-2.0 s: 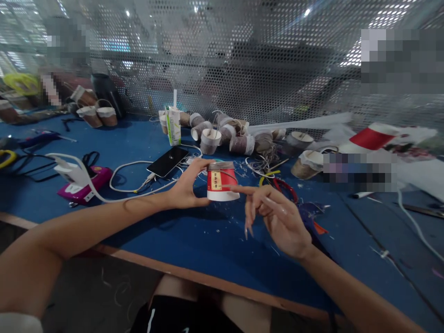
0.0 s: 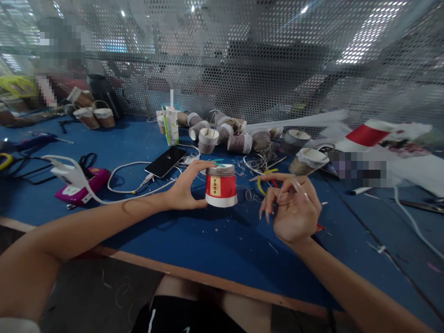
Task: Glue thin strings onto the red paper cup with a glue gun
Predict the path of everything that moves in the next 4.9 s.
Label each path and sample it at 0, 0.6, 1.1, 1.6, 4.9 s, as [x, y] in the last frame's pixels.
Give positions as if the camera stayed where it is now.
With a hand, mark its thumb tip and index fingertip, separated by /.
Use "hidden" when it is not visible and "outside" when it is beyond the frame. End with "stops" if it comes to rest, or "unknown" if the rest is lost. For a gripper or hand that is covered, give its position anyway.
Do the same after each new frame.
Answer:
red and white paper cup: [221, 186] [221, 188] [224, 195] [224, 190] [215, 177]
blue hot glue gun: [307, 218] [307, 218] [307, 218] [307, 218] [268, 192]
left hand: [211, 199]/[215, 165] [211, 206]/[213, 166] [213, 212]/[222, 167] [215, 208]/[220, 164] [205, 186]/[214, 161]
right hand: [290, 180]/[281, 196] [277, 174]/[272, 190] [230, 218]/[254, 185] [232, 206]/[249, 186] [241, 195]/[242, 202]

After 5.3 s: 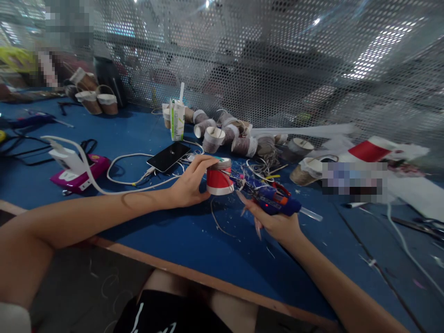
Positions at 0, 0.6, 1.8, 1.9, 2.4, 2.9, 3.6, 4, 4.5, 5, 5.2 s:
red and white paper cup: [219, 178] [220, 177] [223, 176] [224, 177] [222, 171] [218, 166] [219, 173] [220, 173] [223, 180] stops
blue hot glue gun: [273, 198] [275, 196] [278, 189] [275, 189] [301, 214] [316, 222] stops
thin grey-brown string: [214, 215] [214, 213] [214, 212] [215, 213] [213, 211] [222, 202] [246, 175] [254, 168] hidden hidden hidden
left hand: [209, 185]/[222, 161] [208, 185]/[222, 160] [212, 185]/[220, 158] [214, 187]/[220, 158] [211, 186]/[216, 153] [213, 184]/[207, 147] [209, 191]/[211, 152] [212, 188]/[213, 153] [209, 189]/[224, 162] stops
right hand: [243, 195]/[241, 197] [242, 195]/[240, 202] [249, 190]/[241, 188] [248, 189]/[243, 195] [284, 215]/[304, 223] [228, 196]/[231, 203] [276, 166]/[274, 177] [315, 168]/[305, 172] [273, 195]/[253, 196] [284, 183]/[264, 192] [282, 185]/[269, 199]

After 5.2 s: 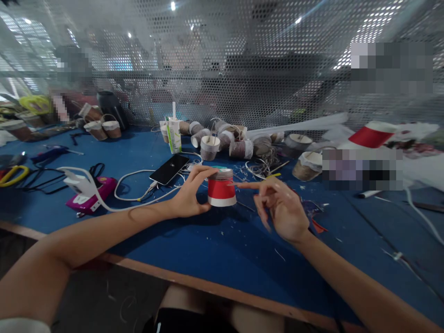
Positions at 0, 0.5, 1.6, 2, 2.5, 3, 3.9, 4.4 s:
left hand: [212, 200]/[220, 170] [212, 198]/[221, 171] [214, 205]/[217, 170] [213, 200]/[222, 173] [213, 199]/[219, 170] [216, 206]/[214, 168] stops
right hand: [273, 183]/[265, 199] [260, 192]/[253, 202] [287, 175]/[276, 192] [264, 193]/[252, 206] [273, 182]/[259, 201] [279, 174]/[269, 186] [279, 173]/[268, 191] [278, 174]/[268, 194]

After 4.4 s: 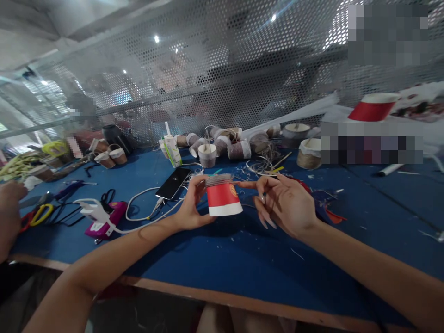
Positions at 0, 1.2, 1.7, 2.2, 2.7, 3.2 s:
left hand: [220, 216]/[209, 180] [221, 205]/[210, 174] [221, 208]/[212, 177] [221, 210]/[217, 181] [224, 210]/[220, 183] [227, 211]/[222, 186]
right hand: [272, 170]/[267, 192] [243, 216]/[247, 192] [242, 207]/[249, 201] [240, 228]/[235, 218] [238, 219]/[233, 206] [238, 220]/[231, 211]

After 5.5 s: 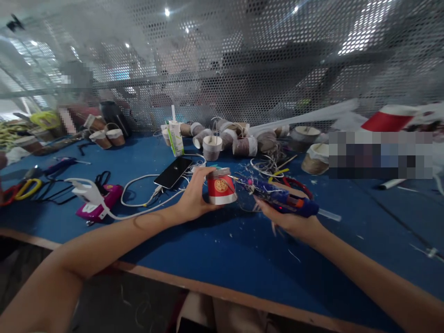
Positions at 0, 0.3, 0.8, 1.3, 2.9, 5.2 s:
blue hot glue gun: [287, 201] [279, 199] [278, 199] [280, 199] hidden hidden
left hand: [223, 202]/[215, 169] [226, 204]/[218, 170] [226, 204]/[219, 171] [225, 203]/[217, 171] [221, 200]/[214, 168] [215, 194]/[207, 168]

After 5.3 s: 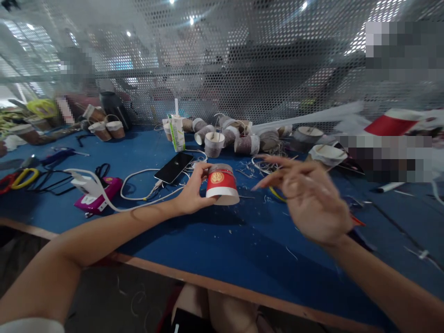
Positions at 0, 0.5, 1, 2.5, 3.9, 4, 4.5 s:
red and white paper cup: [222, 184] [225, 187] [224, 189] [227, 190] stops
left hand: [219, 196]/[213, 167] [221, 205]/[219, 169] [226, 205]/[222, 170] [224, 211]/[219, 170] stops
right hand: [299, 173]/[290, 176] [260, 190]/[258, 202] [261, 195]/[257, 210] [290, 183]/[284, 196] [289, 180]/[281, 195] [277, 193]/[268, 207] [277, 193]/[266, 215]

